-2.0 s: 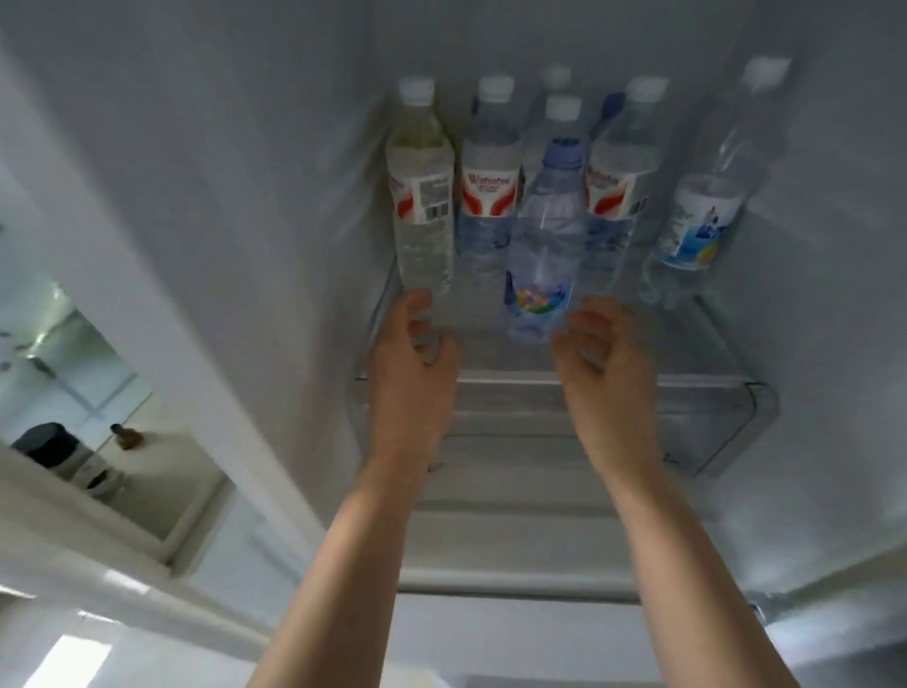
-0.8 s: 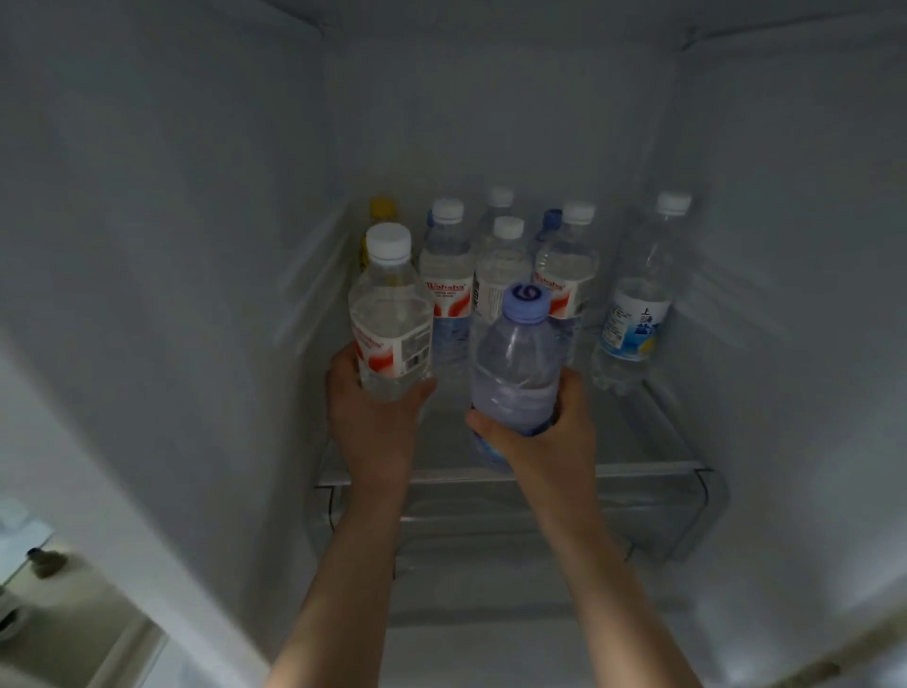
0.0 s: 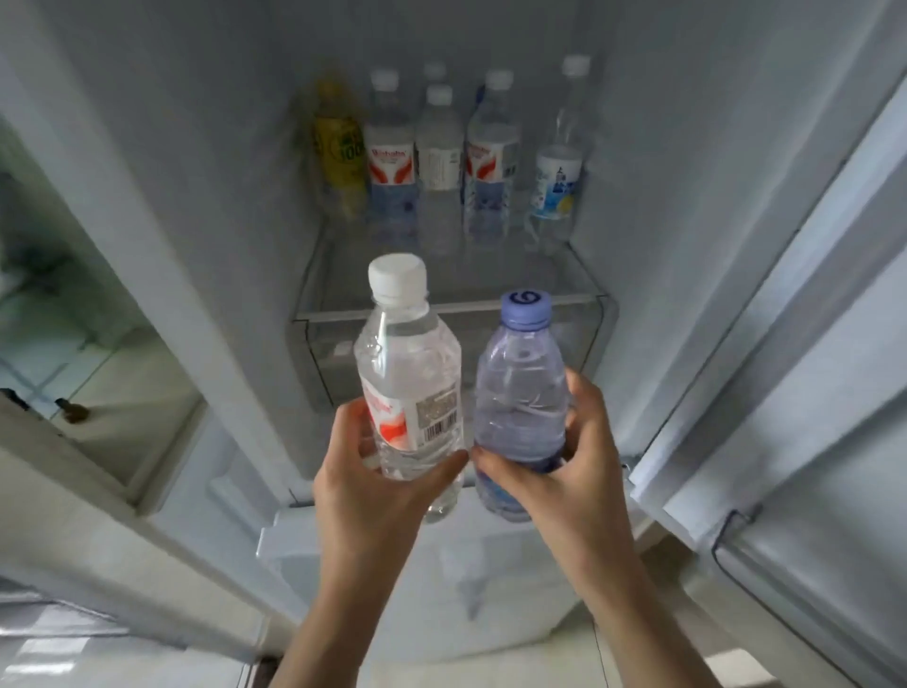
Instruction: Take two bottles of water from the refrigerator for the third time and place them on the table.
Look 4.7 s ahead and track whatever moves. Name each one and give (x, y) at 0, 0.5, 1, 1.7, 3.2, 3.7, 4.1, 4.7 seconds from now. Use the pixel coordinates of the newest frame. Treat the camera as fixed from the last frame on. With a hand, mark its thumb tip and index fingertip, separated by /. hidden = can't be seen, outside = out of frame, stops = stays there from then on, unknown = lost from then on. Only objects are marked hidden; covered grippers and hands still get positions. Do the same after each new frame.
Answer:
clear water bottle with red and white label: (411, 397) outside outside hidden hidden outside outside outside
blue water bottle with colorful label: (520, 404) outside outside hidden hidden outside outside outside
left hand: (470, 465)/(402, 418) outside outside unknown
right hand: (467, 463)/(535, 372) outside outside unknown

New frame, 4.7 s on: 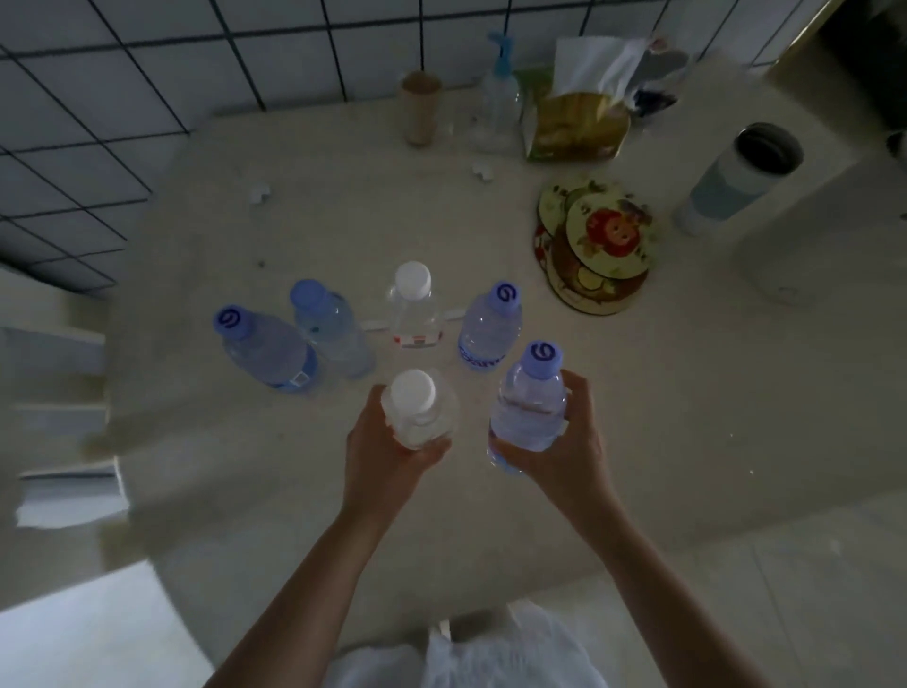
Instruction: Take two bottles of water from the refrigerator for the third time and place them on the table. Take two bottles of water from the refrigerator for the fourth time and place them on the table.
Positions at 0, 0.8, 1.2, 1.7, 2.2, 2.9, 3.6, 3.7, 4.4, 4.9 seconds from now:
clear water bottle with red and white label: (418, 414) (439, 401) (440, 400) (446, 399) (446, 399) (446, 399) hidden hidden hidden hidden
blue water bottle with colorful label: (529, 407) (504, 394) (508, 389) (505, 382) (505, 382) (505, 382) hidden hidden hidden hidden
left hand: (452, 442)/(408, 401) (459, 431)/(432, 384) (449, 435)/(427, 384) (432, 467)/(413, 429) outside/(392, 667) outside outside outside outside outside
right hand: (495, 425)/(529, 410) (483, 408)/(506, 392) (485, 410)/(505, 375) (519, 464)/(544, 421) (483, 675)/(481, 629) outside outside outside outside outside

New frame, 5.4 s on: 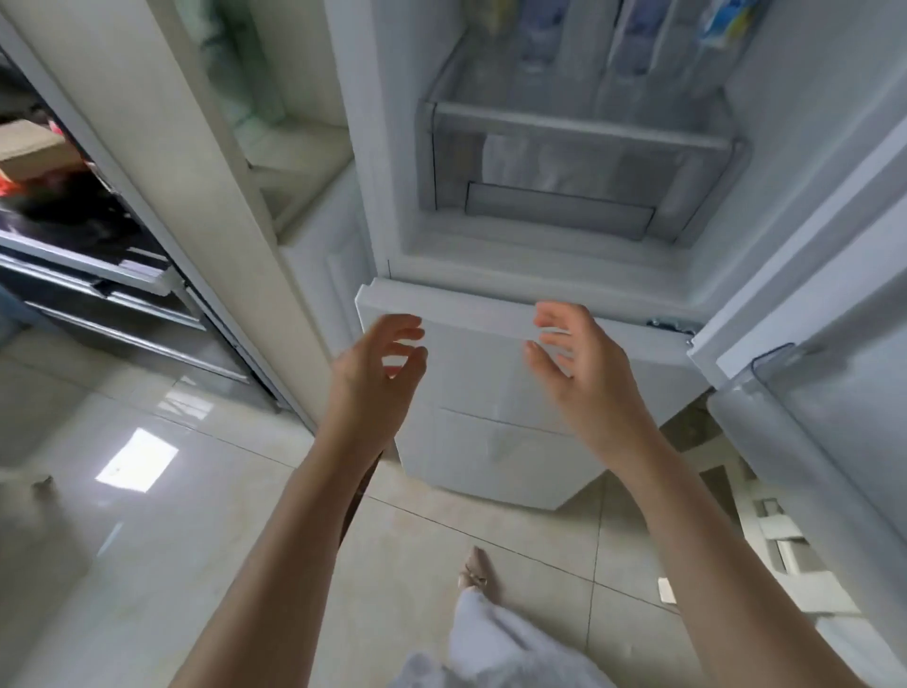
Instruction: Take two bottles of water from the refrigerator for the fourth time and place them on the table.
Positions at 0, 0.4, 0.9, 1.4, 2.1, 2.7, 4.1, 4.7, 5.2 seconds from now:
Wahaha water bottle with red label: (543, 21) (543, 21) (543, 21) outside (535, 4) (528, 1) (598, 634) outside outside
Wahaha water bottle with red label: (641, 28) (641, 28) (641, 28) outside outside outside outside outside outside
left hand: (416, 351)/(420, 324) (478, 163)/(485, 138) (534, 25)/outside outside outside outside outside/(590, 621) outside outside
right hand: (527, 347)/(534, 310) (556, 148)/(571, 126) (585, 20)/outside outside outside outside outside outside outside

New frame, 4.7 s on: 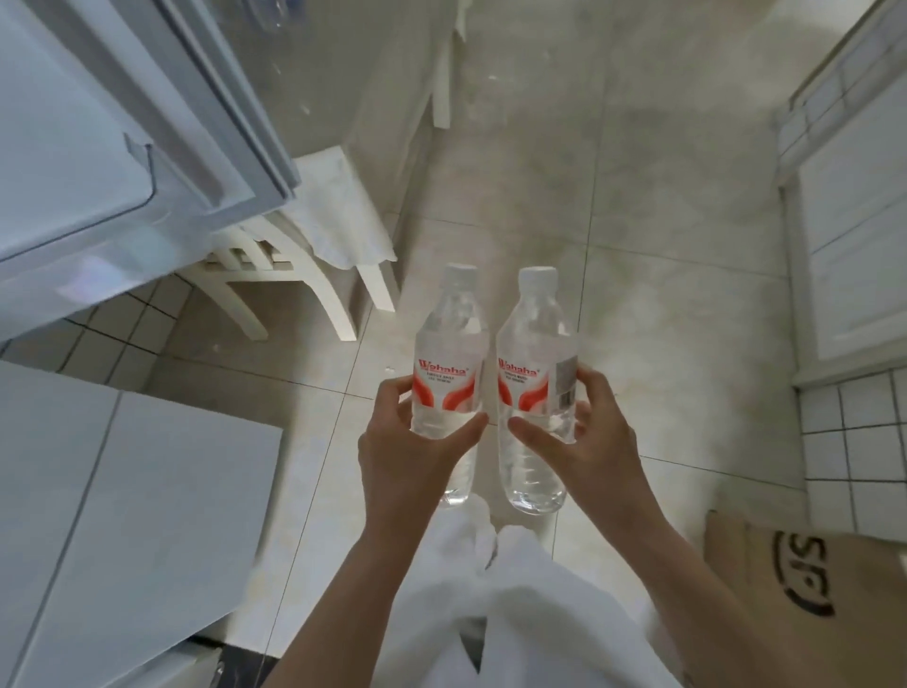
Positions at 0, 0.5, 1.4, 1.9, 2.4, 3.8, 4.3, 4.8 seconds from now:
Wahaha water bottle with red label: (449, 380) (473, 156) outside outside outside (202, 21) (193, 16) (193, 16)
Wahaha water bottle with red label: (537, 386) (536, 127) outside outside outside outside stops
left hand: (493, 415)/(428, 379) (501, 191)/(454, 170) outside outside outside (225, 12)/(179, 25) (223, 16)/(192, 27) (318, 23)/(307, 17)
right hand: (506, 424)/(552, 368) (511, 170)/(550, 146) outside outside outside (226, 12)/outside (247, 3)/outside outside

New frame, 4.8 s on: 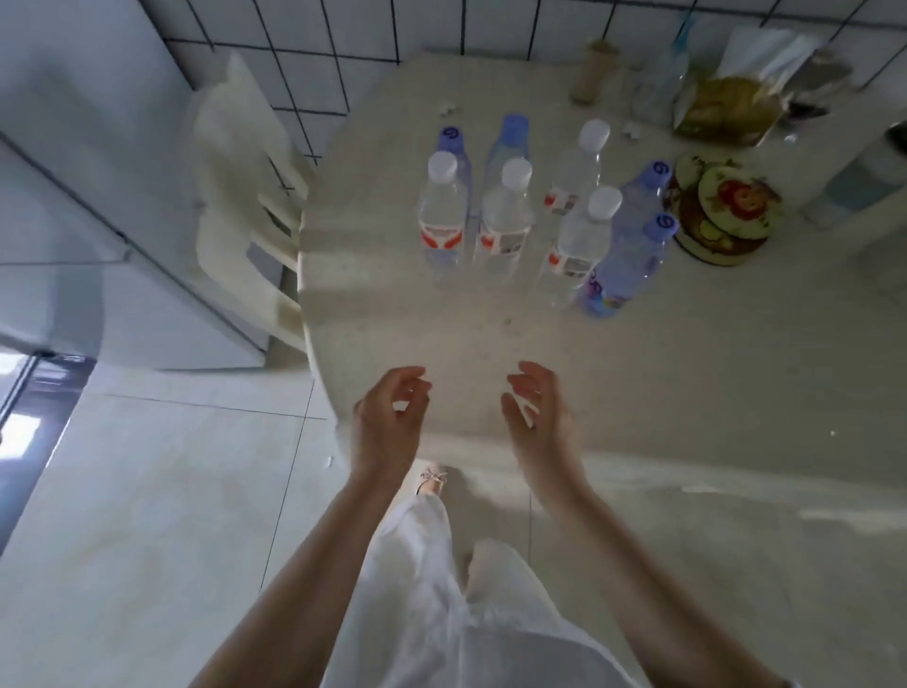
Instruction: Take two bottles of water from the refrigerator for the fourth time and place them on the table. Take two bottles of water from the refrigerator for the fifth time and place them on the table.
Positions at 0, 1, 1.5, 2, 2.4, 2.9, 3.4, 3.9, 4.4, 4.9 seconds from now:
left hand: (419, 389)/(425, 372) outside outside outside outside outside outside outside outside outside
right hand: (506, 398)/(518, 370) outside outside outside outside outside outside outside outside outside

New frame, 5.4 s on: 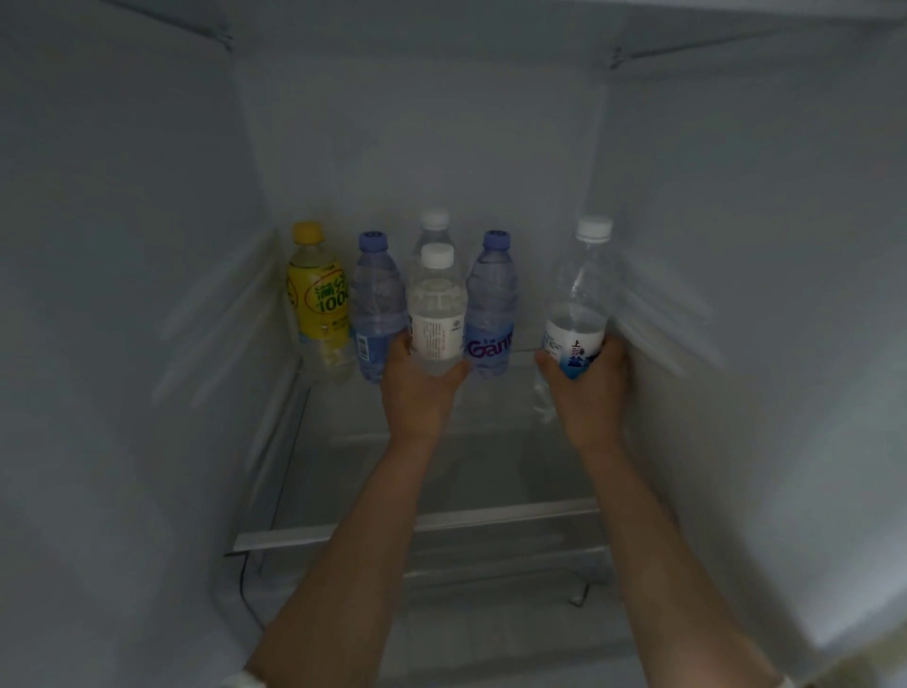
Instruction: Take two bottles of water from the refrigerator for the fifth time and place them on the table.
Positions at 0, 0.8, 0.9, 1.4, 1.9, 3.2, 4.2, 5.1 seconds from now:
small clear bottle with white label: (437, 326) (421, 361) (423, 367) (462, 592) outside hidden hidden outside
tall clear bottle with blue and white label: (580, 319) (584, 340) (591, 354) outside hidden hidden hidden outside
left hand: (472, 360)/(430, 332) (482, 394)/(417, 355) (488, 406)/(406, 361) outside/(435, 639) unknown
right hand: (534, 357)/(586, 344) (534, 386)/(579, 354) (537, 404)/(585, 369) outside unknown

